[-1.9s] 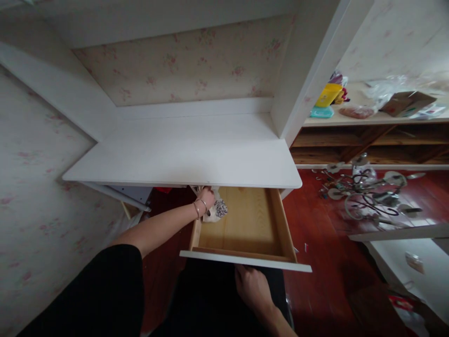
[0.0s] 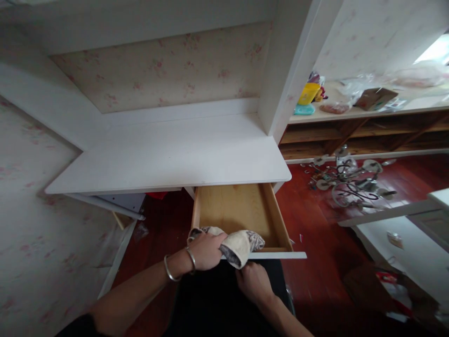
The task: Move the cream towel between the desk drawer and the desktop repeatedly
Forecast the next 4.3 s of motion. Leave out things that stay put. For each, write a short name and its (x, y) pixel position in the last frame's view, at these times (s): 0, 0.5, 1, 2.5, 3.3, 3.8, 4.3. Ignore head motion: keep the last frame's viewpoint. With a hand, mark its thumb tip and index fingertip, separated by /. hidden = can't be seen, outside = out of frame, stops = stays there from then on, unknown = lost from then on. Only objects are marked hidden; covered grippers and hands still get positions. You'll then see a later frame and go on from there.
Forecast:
cream patterned towel: (235, 244) (296, 248) (275, 197) (254, 189) (238, 214) (193, 150) (203, 158)
wooden drawer with white front: (237, 221) (237, 221) (237, 221) (237, 221) (237, 221) (237, 221) (233, 198)
left hand: (220, 248)/(229, 243) (290, 252)/(308, 247) (281, 216)/(298, 210) (257, 181)/(261, 176) (241, 199)/(250, 195) (202, 154)/(211, 142) (222, 166)/(219, 155)
right hand: (241, 268)/(238, 269) (241, 265)/(237, 255) (241, 265)/(236, 265) (243, 268)/(238, 268) (243, 266)/(235, 265) (244, 260)/(234, 256) (240, 223)/(231, 219)

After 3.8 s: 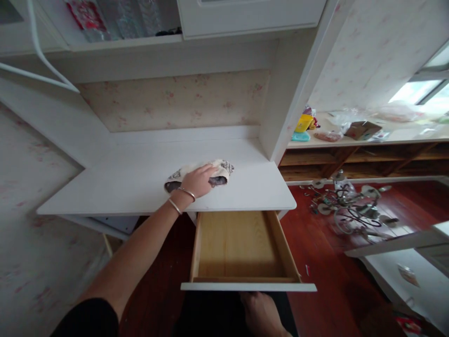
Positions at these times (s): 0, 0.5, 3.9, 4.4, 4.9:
cream patterned towel: (201, 175) (208, 182) stops
wooden drawer with white front: (243, 251) (240, 228) (234, 216) stops
left hand: (210, 181)/(219, 170) (228, 192)/(224, 180) (169, 192)/(166, 188) stops
right hand: (252, 304)/(240, 297) (246, 255)/(236, 250) unknown

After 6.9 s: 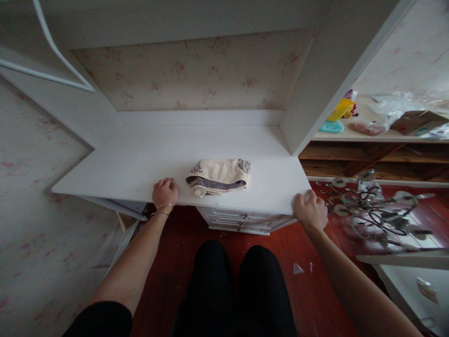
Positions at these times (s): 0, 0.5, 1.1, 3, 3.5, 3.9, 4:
left hand: (173, 183)/(173, 179) (173, 183)/(173, 179) (172, 184)/(173, 179) (190, 204)/(193, 201) (247, 240)/(248, 224) (248, 230)/(250, 216) (247, 229)/(250, 217)

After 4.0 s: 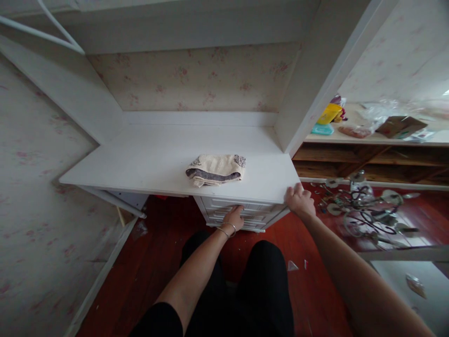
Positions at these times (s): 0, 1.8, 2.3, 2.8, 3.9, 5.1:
cream patterned towel: (216, 168) (216, 168) (216, 168) (216, 168) (225, 171) (238, 195)
wooden drawer with white front: (241, 206) (247, 233) (246, 239) (248, 246) stops
left hand: (241, 218)/(244, 207) (228, 255)/(230, 251) (228, 270)/(230, 267) (229, 290)/(229, 288) (232, 283)/(227, 279) (232, 283)/(229, 278)

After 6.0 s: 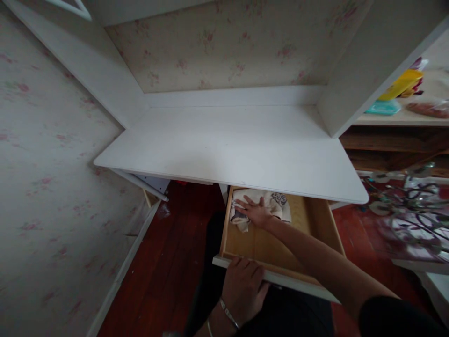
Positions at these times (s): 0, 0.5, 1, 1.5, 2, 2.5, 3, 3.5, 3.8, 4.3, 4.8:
cream patterned towel: (260, 208) (263, 202) (273, 222) (284, 246) (252, 225) (256, 200) (285, 212) (272, 241) (253, 231) (256, 201) (278, 204)
right hand: (253, 214)/(235, 210) (260, 200)/(245, 192) unknown

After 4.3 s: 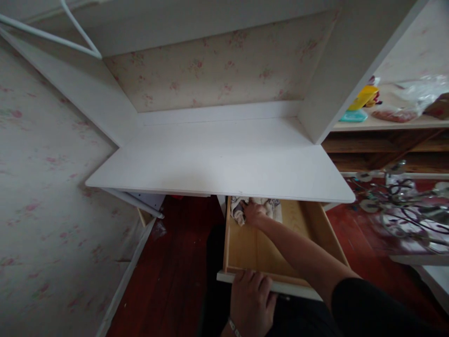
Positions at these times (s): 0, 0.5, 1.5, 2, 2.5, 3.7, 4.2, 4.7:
cream patterned towel: (254, 210) (275, 210) (260, 245) (253, 211) (273, 209) (275, 225) (250, 226) hidden
left hand: (274, 293)/(270, 286) (274, 292)/(271, 284) (274, 293)/(271, 286) (273, 290)/(271, 286) (272, 289)/(272, 282) (247, 277)/(248, 281) stops
right hand: (249, 211)/(241, 202) (277, 209)/(267, 201) (273, 266)/(247, 246) (248, 217)/(239, 211) (274, 210)/(265, 203) (268, 236)/(257, 217) (256, 205)/(252, 198) unknown

